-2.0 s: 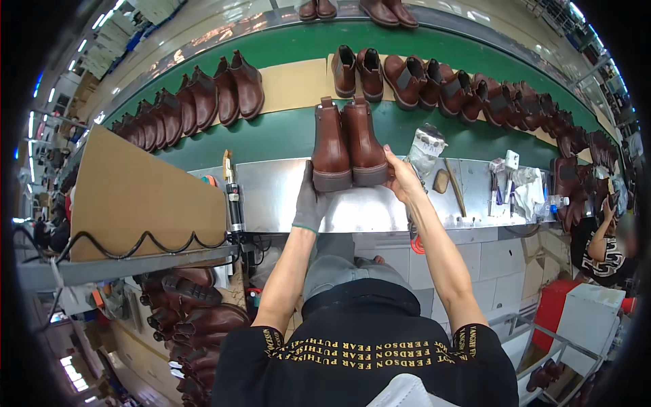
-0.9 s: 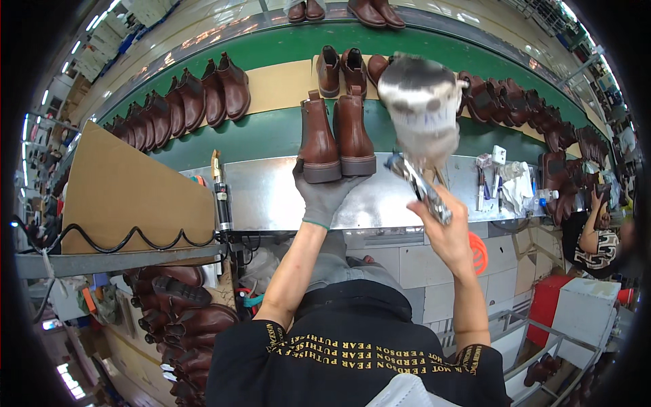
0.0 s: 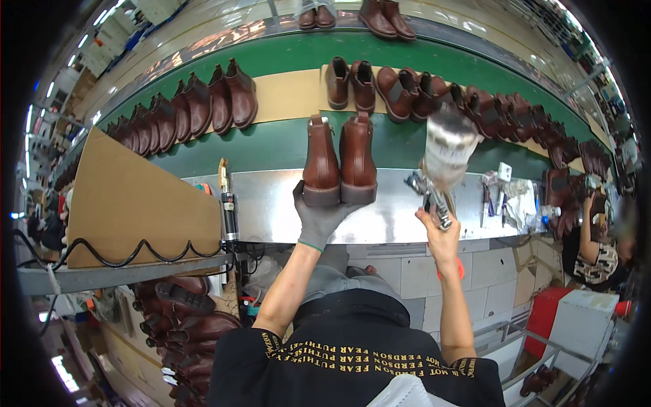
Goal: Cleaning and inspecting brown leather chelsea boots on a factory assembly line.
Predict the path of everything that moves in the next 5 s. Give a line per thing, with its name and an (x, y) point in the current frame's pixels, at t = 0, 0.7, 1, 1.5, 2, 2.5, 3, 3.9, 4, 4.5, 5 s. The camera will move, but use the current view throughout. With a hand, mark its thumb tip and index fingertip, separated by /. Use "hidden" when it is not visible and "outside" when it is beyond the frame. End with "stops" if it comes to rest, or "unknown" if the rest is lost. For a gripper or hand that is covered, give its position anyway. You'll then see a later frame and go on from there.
brown leather boot with white paper insert: (321, 163) (312, 164) (353, 178) (337, 160) (324, 151) (341, 138) (338, 131) (341, 132) (338, 131) hidden hidden
brown leather boot: (357, 160) (321, 210) (301, 182) (296, 168) (285, 163) (301, 150) (297, 140) (288, 148) (287, 148) hidden hidden
spray gun with cup: (439, 173) (395, 185) (395, 185) (395, 185) (401, 163) (366, 115) (357, 100) (371, 96) (388, 101) (384, 93) (374, 109)
left hand: (306, 178)/(334, 159) (283, 158)/(304, 161) (300, 152)/(305, 134) (315, 178)/(318, 159) (307, 153)/(309, 138) (308, 136)/(312, 126) (295, 121)/(299, 112) (282, 116)/(287, 109) (279, 115)/(284, 108) unknown
right hand: (417, 213)/(422, 210) (342, 172)/(323, 144) (318, 139)/(334, 114) (420, 205)/(428, 194) (385, 202)/(386, 196) (349, 173)/(360, 159) (344, 168)/(356, 144) (348, 154)/(361, 125) (358, 160)/(372, 132) (356, 138)/(368, 123) (352, 158)/(362, 142)

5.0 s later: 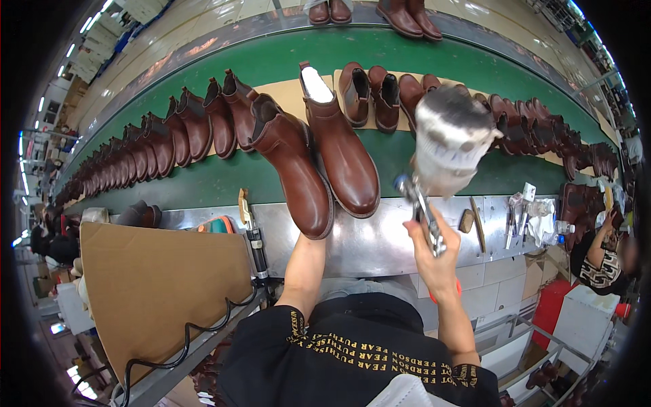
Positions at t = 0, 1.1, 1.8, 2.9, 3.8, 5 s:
spray gun with cup: (437, 175) (432, 149) (454, 210) stops
brown leather boot: (354, 94) (354, 94) (353, 84) (389, 215) (346, 222) (349, 217)
brown leather boot: (384, 99) (384, 99) (382, 91) (395, 179) (392, 224) (418, 249)
right hand: (406, 225)/(415, 203) (417, 190)/(416, 187) (443, 240)/(446, 240) (422, 218)/(408, 216) (420, 214)/(412, 216) (408, 247)/(398, 234)

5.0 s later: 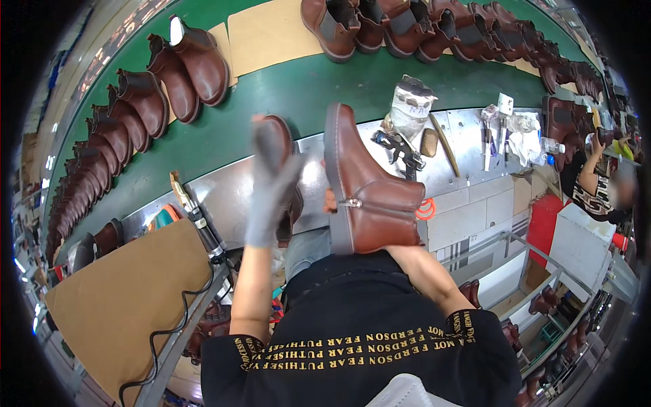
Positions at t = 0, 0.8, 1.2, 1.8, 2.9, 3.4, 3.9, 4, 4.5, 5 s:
brown leather boot: (278, 168) (277, 168) (277, 168) (277, 168) (277, 168) (277, 168) (262, 188) (261, 185) (282, 187) (284, 180)
brown leather boot: (366, 188) (362, 202) (361, 201) (361, 198) (364, 195) (353, 160) (362, 166) (368, 166) (348, 165) (348, 165)
small brown cleaning block: (428, 142) (363, 199) (375, 189) (380, 182) (405, 162) (439, 136) stops
thin wooden stick: (446, 144) (446, 144) (446, 144) (446, 144) (446, 144) (446, 144) (446, 144) (446, 144) (446, 144) (461, 122)
left hand: (298, 155)/(273, 129) (372, 150)/(338, 121) (366, 155)/(333, 131) (365, 154)/(333, 130) (363, 150)/(328, 128) (313, 130)/(296, 94) (258, 182)/(252, 158) (260, 179)/(256, 157) (272, 189)/(255, 178) (291, 208)/(288, 193)
right hand: (350, 190)/(338, 175) (396, 191)/(387, 183) (397, 192)/(383, 184) (405, 181)/(390, 173) (428, 166)/(416, 160) (438, 149)/(443, 131) (362, 156)/(371, 117) (375, 155)/(377, 117) (450, 144)/(454, 134) (460, 146)/(456, 142)

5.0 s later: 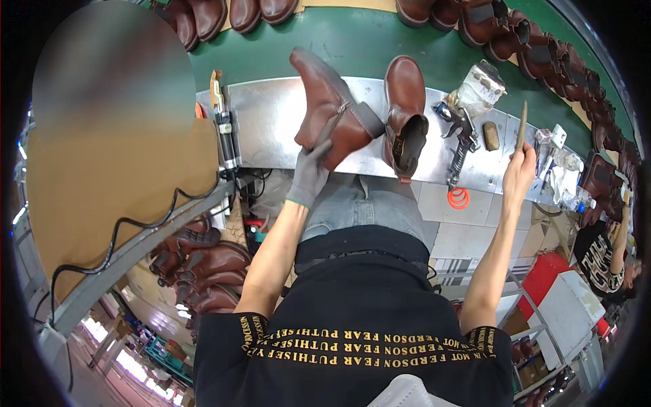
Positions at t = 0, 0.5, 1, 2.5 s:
brown leather boot: (334, 112) (343, 108) (344, 109) (316, 128)
brown leather boot: (405, 115) (405, 115) (405, 115) (425, 140)
thin wooden stick: (522, 130) (360, 152) (360, 153) (502, 134)
left hand: (329, 142)/(330, 129) (342, 136)/(349, 121) (346, 138)/(351, 126) (322, 79)/(334, 63)
right hand: (515, 151)/(511, 147) (369, 173)/(369, 146) (366, 176)/(370, 148) (430, 99)/(409, 96)

